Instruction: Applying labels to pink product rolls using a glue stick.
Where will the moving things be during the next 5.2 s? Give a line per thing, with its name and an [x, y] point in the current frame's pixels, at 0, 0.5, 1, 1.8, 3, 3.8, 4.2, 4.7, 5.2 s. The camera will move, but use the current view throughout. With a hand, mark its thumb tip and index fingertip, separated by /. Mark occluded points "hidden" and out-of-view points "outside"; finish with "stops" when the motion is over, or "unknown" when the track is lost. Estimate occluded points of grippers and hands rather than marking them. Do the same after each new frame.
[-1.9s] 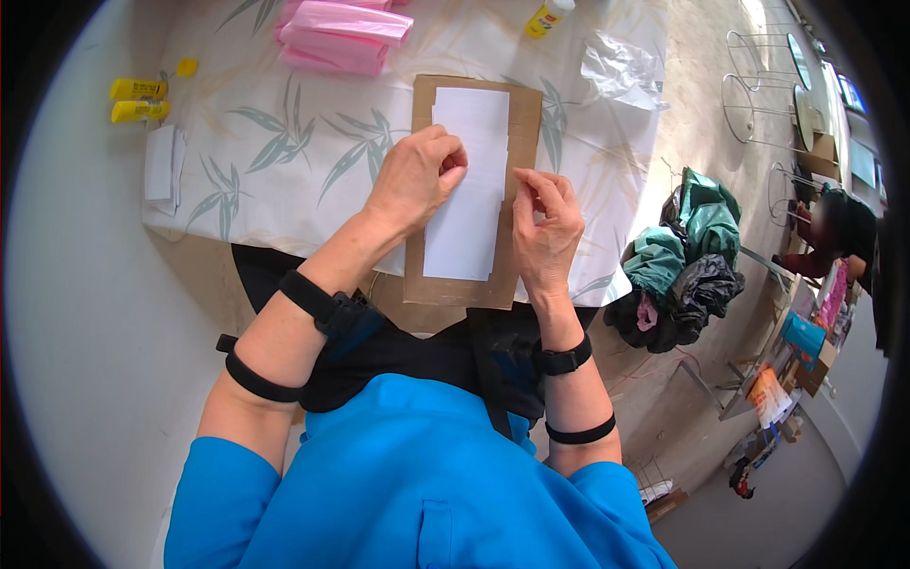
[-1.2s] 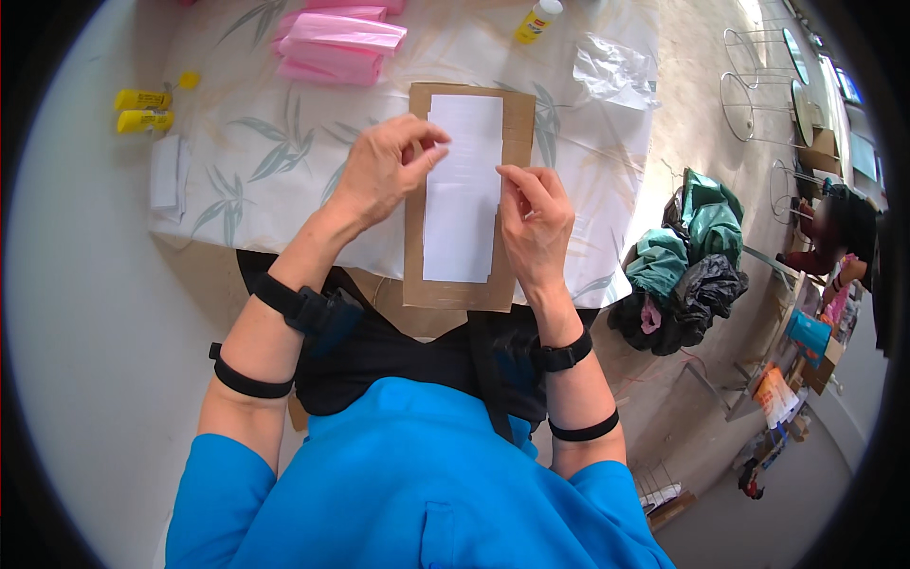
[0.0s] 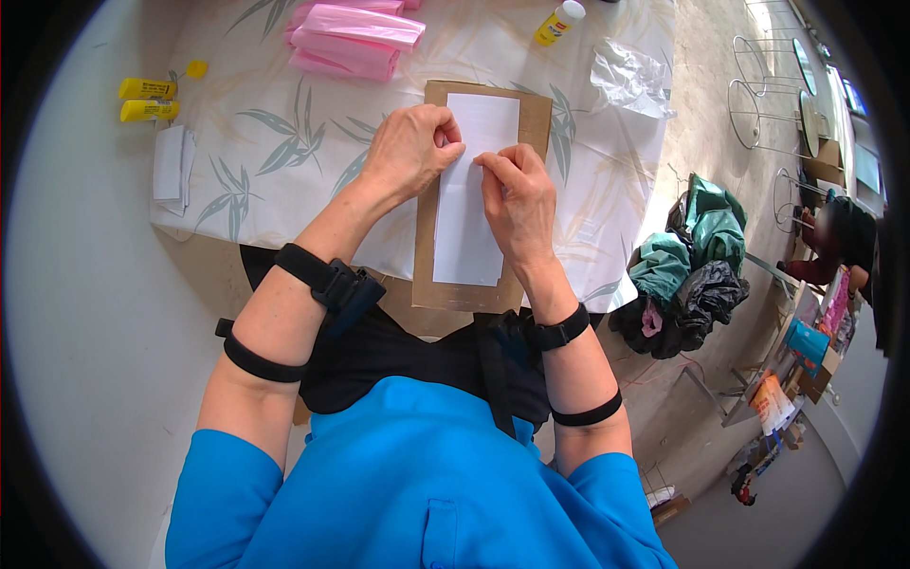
yellow glue stick with white tip: [559, 21] [559, 21] [559, 21] [559, 21] [494, 418] [581, 268] [568, 225] [457, 202] [467, 200]
left hand: [457, 148]/[447, 144] [458, 146]/[447, 142] [442, 179]/[437, 173] [426, 220]/[427, 202] [515, 393]/[522, 339] [494, 273]/[489, 242] [497, 273]/[484, 228] [498, 283]/[483, 241] [499, 283]/[490, 234]
right hand: [490, 173]/[483, 162] [547, 192]/[546, 174] [491, 227]/[483, 210] [517, 47]/[563, 28] [499, 415]/[521, 376] [583, 269]/[603, 245] [573, 217]/[574, 201] [457, 204]/[471, 178] [466, 203]/[483, 181]

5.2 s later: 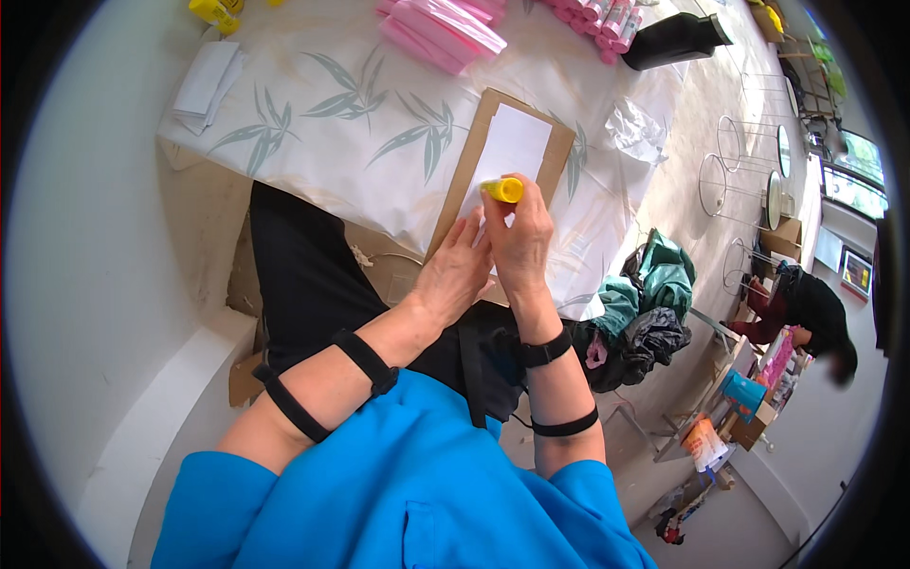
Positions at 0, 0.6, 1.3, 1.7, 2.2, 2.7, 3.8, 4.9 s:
yellow glue stick with white tip: [502, 189] [541, 211] [533, 206] [505, 181] [542, 175] [556, 179] [559, 151] [537, 159]
right hand: [490, 196]/[510, 181] [533, 209]/[553, 200] [514, 206]/[533, 196] [492, 187]/[510, 174] [525, 180]/[544, 170] [538, 180]/[554, 183] [539, 154]/[558, 155] [516, 163]/[535, 157]

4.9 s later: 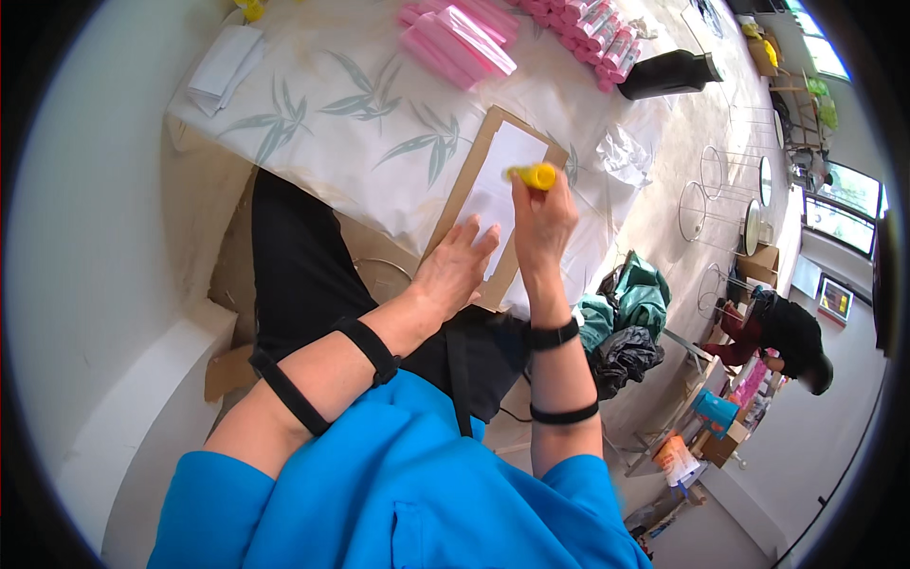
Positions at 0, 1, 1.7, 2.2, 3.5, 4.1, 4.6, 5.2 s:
yellow glue stick with white tip: [532, 175] [554, 185] [559, 199] [528, 203] [506, 195] [536, 163] [520, 160] [534, 145]
right hand: [514, 177]/[532, 173] [541, 190]/[558, 185] [543, 198]/[558, 196] [516, 203]/[532, 193] [492, 198]/[507, 181] [522, 166]/[539, 159] [508, 162]/[526, 153] [521, 152]/[538, 145]

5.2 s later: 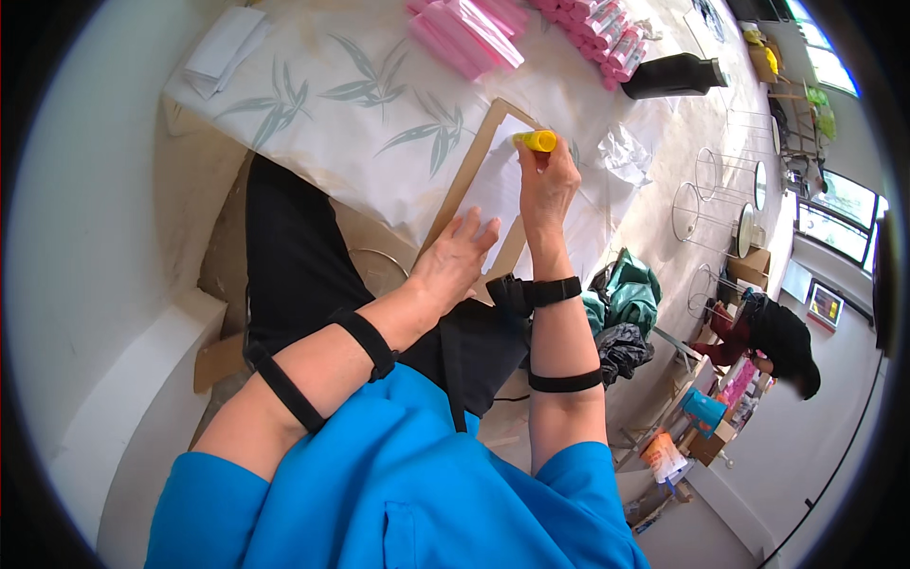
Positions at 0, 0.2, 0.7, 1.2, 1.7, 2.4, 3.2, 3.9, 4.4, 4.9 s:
yellow glue stick with white tip: [535, 141] [527, 170] [563, 189] [514, 198] [528, 190] [535, 158] [528, 147] [550, 199] [552, 174] [504, 205]
right hand: [522, 147]/[539, 141] [511, 170]/[529, 163] [552, 188]/[568, 179] [499, 198]/[519, 188] [516, 192]/[533, 182] [521, 160]/[540, 149] [516, 148]/[533, 141] [536, 199]/[551, 191] [537, 174]/[554, 170] [499, 210]/[517, 194]

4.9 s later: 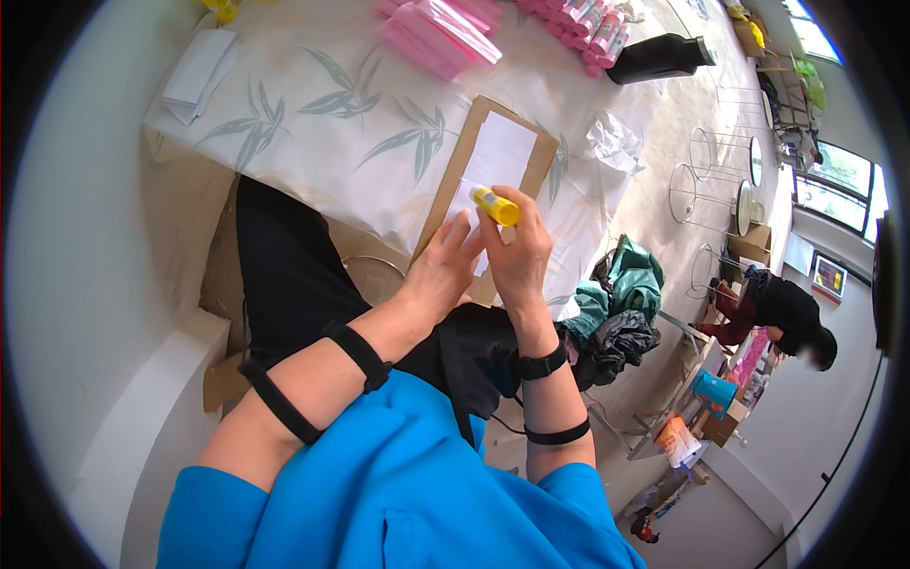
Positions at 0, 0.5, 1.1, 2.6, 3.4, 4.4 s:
yellow glue stick with white tip: [493, 205] [503, 166] [478, 195] [529, 227] [538, 203] [605, 136]
right hand: [489, 210]/[506, 192] [494, 169]/[511, 150] [471, 201]/[483, 180] [521, 232]/[536, 227] [534, 211]/[551, 194] [605, 136]/[614, 138]

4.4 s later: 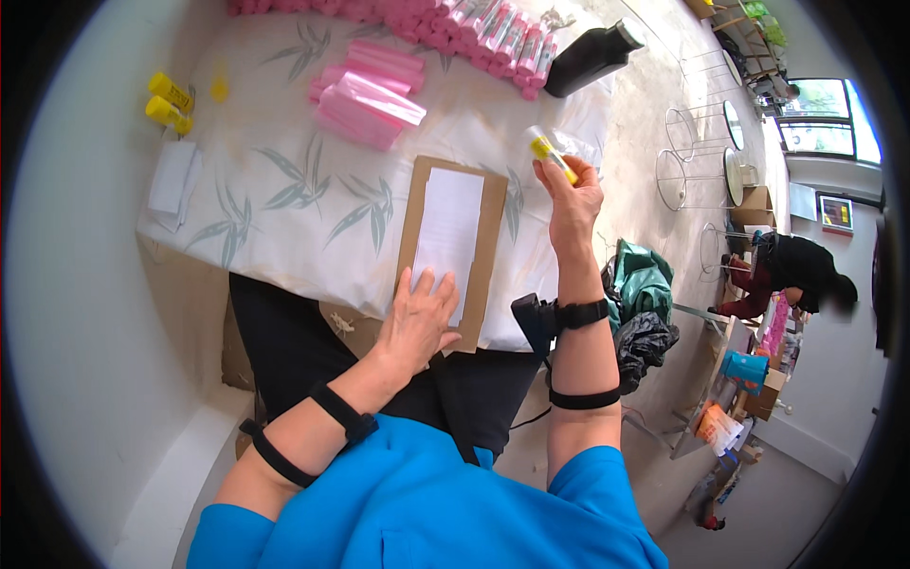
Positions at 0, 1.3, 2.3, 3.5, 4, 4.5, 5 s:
yellow glue stick with white tip: [550, 156] [513, 127] stops
pink plastic roll: [382, 100] [382, 100] [383, 87] [399, 493] [472, 445] [481, 469] [462, 399]
left hand: [452, 336]/[451, 288] [442, 331]/[434, 292] [322, 172]/[323, 157] [424, 443]/[427, 408] [433, 398]/[458, 398] [477, 467]/[478, 445] [452, 413]/[459, 385]
right hand: [548, 158]/[560, 155] [498, 135]/[523, 109] [416, 106]/[411, 112] [433, 401]/[463, 391] [477, 451]/[494, 400] [531, 427]/[477, 373] [471, 406]/[460, 382]

